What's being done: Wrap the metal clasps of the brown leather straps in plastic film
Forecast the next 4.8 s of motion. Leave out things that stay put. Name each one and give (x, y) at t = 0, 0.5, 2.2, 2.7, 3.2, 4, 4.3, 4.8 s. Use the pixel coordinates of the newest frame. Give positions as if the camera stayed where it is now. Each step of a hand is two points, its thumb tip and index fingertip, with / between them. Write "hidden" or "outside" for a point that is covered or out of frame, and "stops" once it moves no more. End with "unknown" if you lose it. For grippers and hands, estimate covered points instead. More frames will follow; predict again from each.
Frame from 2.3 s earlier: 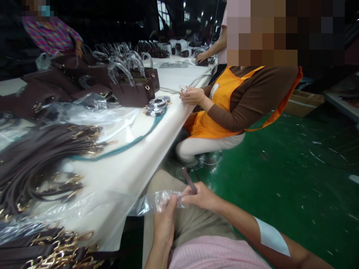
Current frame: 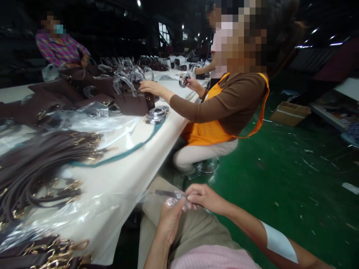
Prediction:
brown leather strap with gold clasps: (178, 197) (181, 199) (226, 210) (200, 194) (200, 190) (197, 192) (198, 195) (195, 190)
clear plastic film sleeve: (154, 198) (160, 194) (211, 195) (198, 189) (196, 182) (189, 184) (188, 183) (186, 184)
left hand: (182, 195)/(183, 196) (173, 195)/(173, 195) unknown
right hand: (187, 198)/(186, 198) (190, 200)/(186, 202) (217, 200)/(214, 195) (200, 203)/(197, 192) (201, 191)/(203, 188) (203, 195)/(198, 190) (200, 200)/(197, 198) (199, 189)/(200, 190)

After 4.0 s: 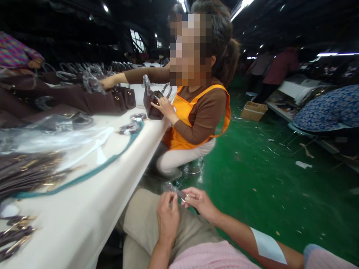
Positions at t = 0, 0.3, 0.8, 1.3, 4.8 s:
clear plastic film sleeve: (172, 189) (170, 188) (168, 190) (171, 196) hidden
left hand: (175, 195)/(177, 198) (179, 198)/(183, 203) (180, 197)/(182, 201) (161, 192)/(160, 198) unknown
right hand: (185, 197)/(181, 193) (183, 203)/(181, 202) (181, 192)/(182, 193) (186, 198)/(181, 188) unknown

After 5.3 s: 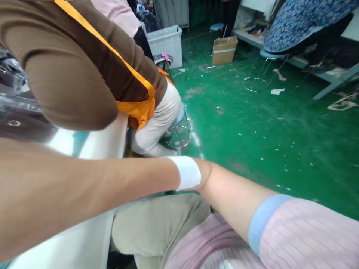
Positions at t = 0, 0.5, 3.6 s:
brown leather strap with gold clasps: hidden (22, 248) (136, 265)
clear plastic film sleeve: hidden (27, 246) (144, 262)

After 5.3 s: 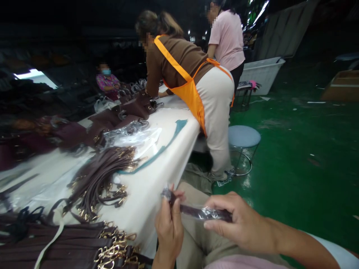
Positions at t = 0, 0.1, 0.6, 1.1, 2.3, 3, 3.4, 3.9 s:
brown leather strap with gold clasps: (194, 212) (194, 207) (169, 201) (187, 200) (201, 237) (163, 194) (184, 209) (200, 204)
clear plastic film sleeve: (194, 212) (196, 207) (166, 201) (187, 199) (201, 233) (160, 194) (184, 209) (198, 203)
left hand: (177, 200)/(174, 187) (189, 214)/(191, 200) (159, 211)/(169, 188) (189, 214)/(195, 201) (185, 226)/(211, 233) (143, 196)/(161, 180) (180, 191)/(182, 184) (201, 215)/(202, 209)
right hand: (204, 229)/(207, 225) (205, 211)/(201, 202) (186, 213)/(178, 201) (196, 208)/(196, 202) (198, 222)/(207, 218) (188, 209)/(181, 199) (195, 232)/(196, 247) (199, 192)/(199, 209)

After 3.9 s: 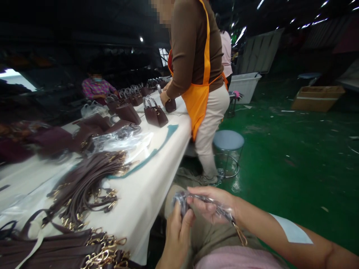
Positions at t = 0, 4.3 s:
right hand: (189, 189)/(188, 203) (176, 180)/(180, 186)

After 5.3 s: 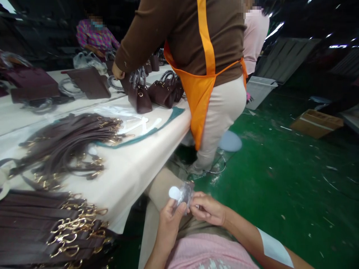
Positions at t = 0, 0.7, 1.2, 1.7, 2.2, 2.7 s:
brown leather strap with gold clasps: (185, 198) (192, 206) (191, 208) (187, 212) stops
clear plastic film sleeve: (185, 197) (192, 205) (191, 206) (186, 209) stops
white paper band: (176, 194) (196, 209) (193, 209) (188, 215) (191, 221) (190, 219)
left hand: (185, 202)/(187, 202) (194, 215)/(194, 204) (194, 220)/(199, 214) (187, 215)/(191, 216) (188, 223)/(193, 219) (187, 214)/(188, 215)
right hand: (189, 203)/(189, 209) (198, 215)/(199, 221) (196, 208)/(194, 209) (189, 218)/(187, 213) (188, 221)/(193, 222) (187, 216)/(193, 219)

